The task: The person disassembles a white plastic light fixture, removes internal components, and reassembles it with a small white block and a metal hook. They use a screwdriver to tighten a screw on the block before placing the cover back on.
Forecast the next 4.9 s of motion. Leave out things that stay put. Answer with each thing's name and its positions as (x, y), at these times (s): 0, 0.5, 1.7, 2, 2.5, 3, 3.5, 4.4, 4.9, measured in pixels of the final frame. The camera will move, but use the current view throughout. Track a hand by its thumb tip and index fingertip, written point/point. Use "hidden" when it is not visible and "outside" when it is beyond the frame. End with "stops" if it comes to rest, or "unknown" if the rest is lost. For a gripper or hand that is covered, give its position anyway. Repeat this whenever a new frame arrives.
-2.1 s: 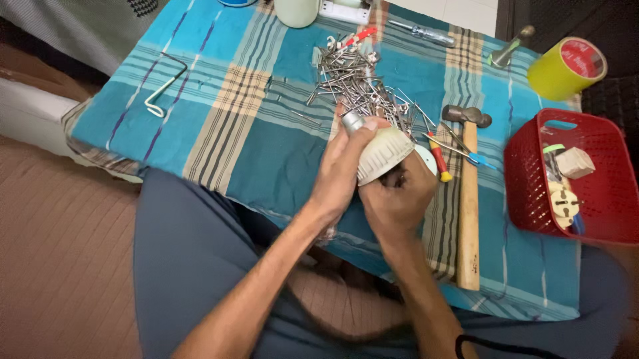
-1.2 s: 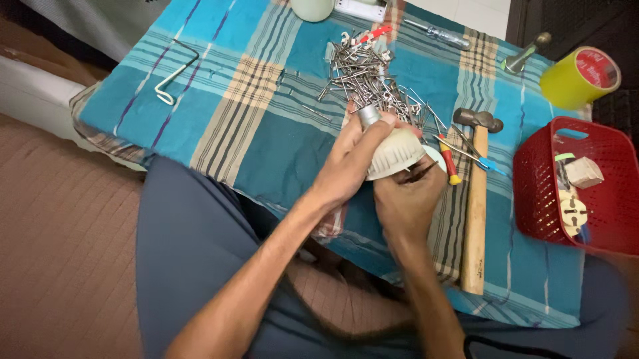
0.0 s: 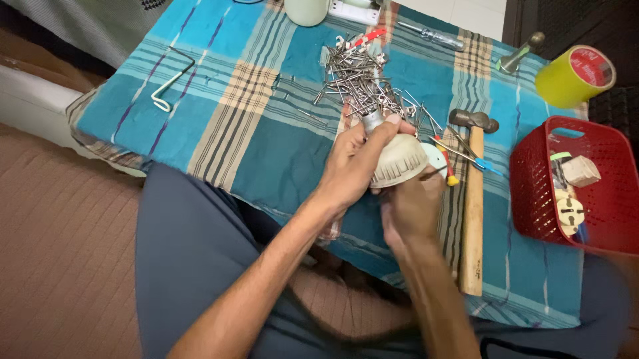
white plastic bulb housing: (395, 157) (399, 155) (394, 175) (396, 173) (393, 167) (396, 165) (346, 135) (365, 144) (364, 137)
purple-handled screwdriver: (418, 182) (417, 182) (373, 218) (375, 217) (379, 216) (375, 211) (433, 179) (406, 183) (398, 152)
left hand: (392, 122)/(413, 133) (387, 118)/(417, 135) (410, 160)/(425, 153) (408, 153)/(422, 148) (398, 145)/(418, 146) (397, 140)/(414, 146) (327, 103)/(372, 104) (341, 112)/(397, 122) (341, 110)/(386, 112)
right hand: (396, 154)/(395, 145) (378, 157)/(395, 148) (417, 164)/(386, 146) (405, 162)/(414, 141) (405, 159)/(393, 156) (404, 156)/(398, 150) (389, 162)/(386, 148) (374, 160)/(384, 143) (367, 150)/(370, 128)

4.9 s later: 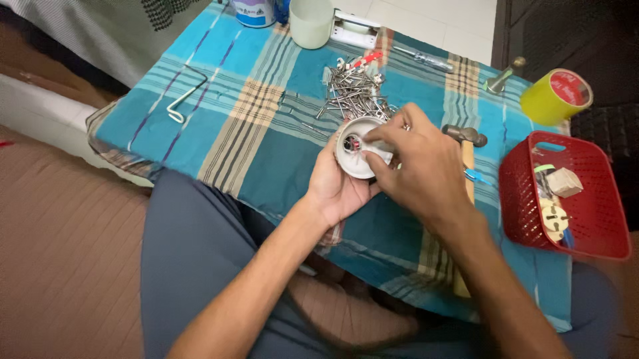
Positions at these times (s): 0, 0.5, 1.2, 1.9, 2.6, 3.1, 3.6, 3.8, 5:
purple-handled screwdriver: (392, 160) (376, 150) (378, 147) (380, 154) (377, 158) (383, 161) (388, 159) (425, 150) (429, 183)
left hand: (341, 124)/(381, 125) (342, 127)/(376, 130) (342, 126)/(378, 129) (344, 124)/(377, 126) (353, 128)/(380, 127) (342, 119)/(378, 123) (347, 125)/(379, 125) (344, 125)/(379, 126) (387, 164)/(374, 140)
right hand: (365, 158)/(367, 138) (361, 154)/(360, 138) (361, 155)/(365, 140) (361, 157)/(367, 138) (368, 158)/(365, 145) (366, 155)/(363, 144) (364, 155)/(371, 148) (400, 149)/(412, 147) (403, 169)/(394, 156)

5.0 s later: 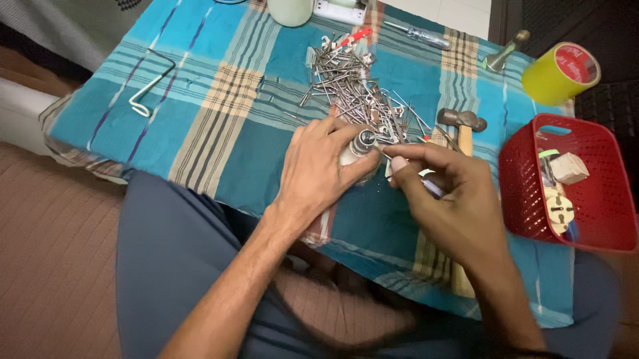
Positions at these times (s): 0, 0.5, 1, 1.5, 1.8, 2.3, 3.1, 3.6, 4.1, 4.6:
purple-handled screwdriver: (423, 181) (414, 165) (418, 154) (400, 154) (435, 170) (408, 139) (409, 134) (410, 132) (405, 123) (407, 132)
left hand: (378, 159)/(364, 131) (379, 157)/(366, 133) (383, 147)/(361, 122) (375, 147)/(357, 120) (381, 147)/(360, 122) (382, 152)/(371, 126) (380, 154)/(369, 127) (382, 157)/(371, 131) (384, 165)/(373, 137) (384, 160)/(372, 137)
right hand: (396, 166)/(385, 150) (387, 151)/(381, 137) (388, 145)/(381, 135) (373, 136)/(373, 121) (411, 142)/(407, 137) (379, 127)/(377, 132) (385, 134)/(382, 137) (383, 135)/(382, 137) (378, 139)/(382, 139) (379, 137)/(378, 146)

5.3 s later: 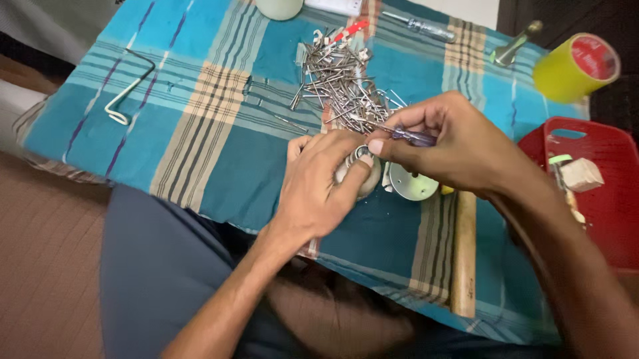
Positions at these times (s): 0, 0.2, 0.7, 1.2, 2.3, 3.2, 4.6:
white plastic bulb housing: (359, 168) (360, 170) (353, 167) (351, 173) (350, 172) (351, 169) (340, 149)
purple-handled screwdriver: (405, 136) (408, 136) (398, 148) (431, 200) (407, 198) (407, 183) (382, 219)
left hand: (366, 165)/(364, 144) (367, 168)/(371, 142) (369, 167)/(369, 141) (364, 179)/(367, 147) (371, 184)/(361, 153) (373, 180)/(363, 154) (309, 128)/(344, 127)
right hand: (376, 148)/(372, 144) (378, 153)/(375, 156) (370, 161)/(372, 164) (396, 179)/(392, 165) (382, 184)/(372, 161) (384, 173)/(374, 151) (358, 200)/(357, 186)

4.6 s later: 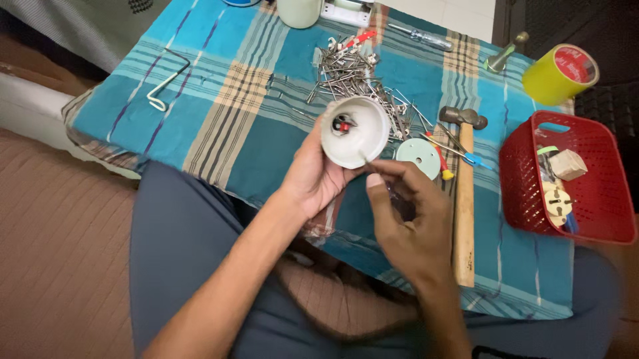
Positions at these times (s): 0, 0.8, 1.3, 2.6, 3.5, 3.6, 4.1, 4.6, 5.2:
white plastic bulb housing: (354, 132) (360, 130) (349, 129) (360, 140) (348, 138) (346, 138) (357, 137) (378, 159) (374, 154)
round metal plate with holes: (417, 160) (417, 160) (417, 160) (399, 145) (388, 139) (386, 140) (401, 141) (410, 143) (429, 133)
purple-handled screwdriver: (395, 197) (425, 145) (476, 150) (439, 162) (424, 158) (422, 159) (438, 152) (438, 151) (446, 155)
left hand: (324, 110)/(358, 109) (327, 114)/(358, 118) (327, 113)/(362, 115) (331, 110)/(366, 120) (335, 110)/(365, 123) (335, 108)/(363, 121) (339, 122)/(365, 119) (371, 145)/(383, 127) (400, 189)/(374, 111)
right hand: (372, 179)/(370, 165) (389, 138)/(389, 132) (441, 140)/(443, 132) (356, 182)/(425, 105) (340, 169)/(412, 110) (340, 173)/(411, 107) (353, 161)/(426, 104) (378, 148)/(435, 115) (455, 121)/(423, 120)

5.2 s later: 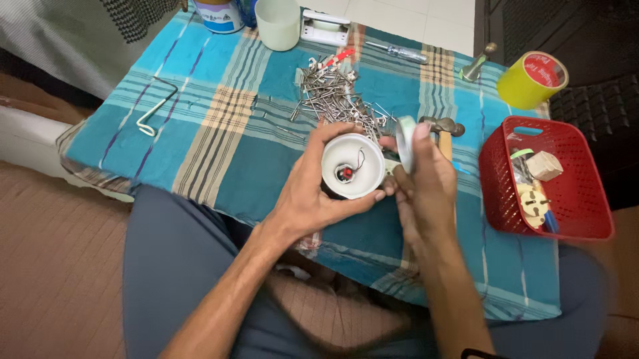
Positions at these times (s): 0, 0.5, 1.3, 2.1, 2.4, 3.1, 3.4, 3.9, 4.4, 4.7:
white plastic bulb housing: (352, 166) (350, 167) (336, 154) (328, 152) (334, 157) (334, 152) (335, 152) (337, 154) (335, 154) (330, 152)
round metal plate with holes: (405, 144) (404, 162) (368, 157) (359, 157) (363, 159) (391, 177) (391, 177) (414, 154) (368, 163) (370, 161)
purple-handled screwdriver: (423, 163) (429, 166) (401, 169) (389, 173) (394, 171) (434, 182) hidden hidden hidden hidden
left hand: (379, 198)/(350, 126) (375, 195)/(353, 165) (361, 189)/(356, 151) (354, 186)/(357, 151) (362, 194)/(344, 144) (353, 180)/(335, 148) (357, 182)/(347, 155) (357, 186)/(354, 164) (350, 187)/(348, 168) (353, 181)/(347, 148)
right hand: (427, 131)/(400, 131) (388, 157)/(402, 149) (337, 186)/(391, 126) (327, 184)/(374, 129) (331, 180)/(387, 126) (412, 167)/(415, 157) (422, 165)/(441, 146) (390, 172)/(422, 124) (341, 185)/(382, 133) (349, 184)/(381, 140)

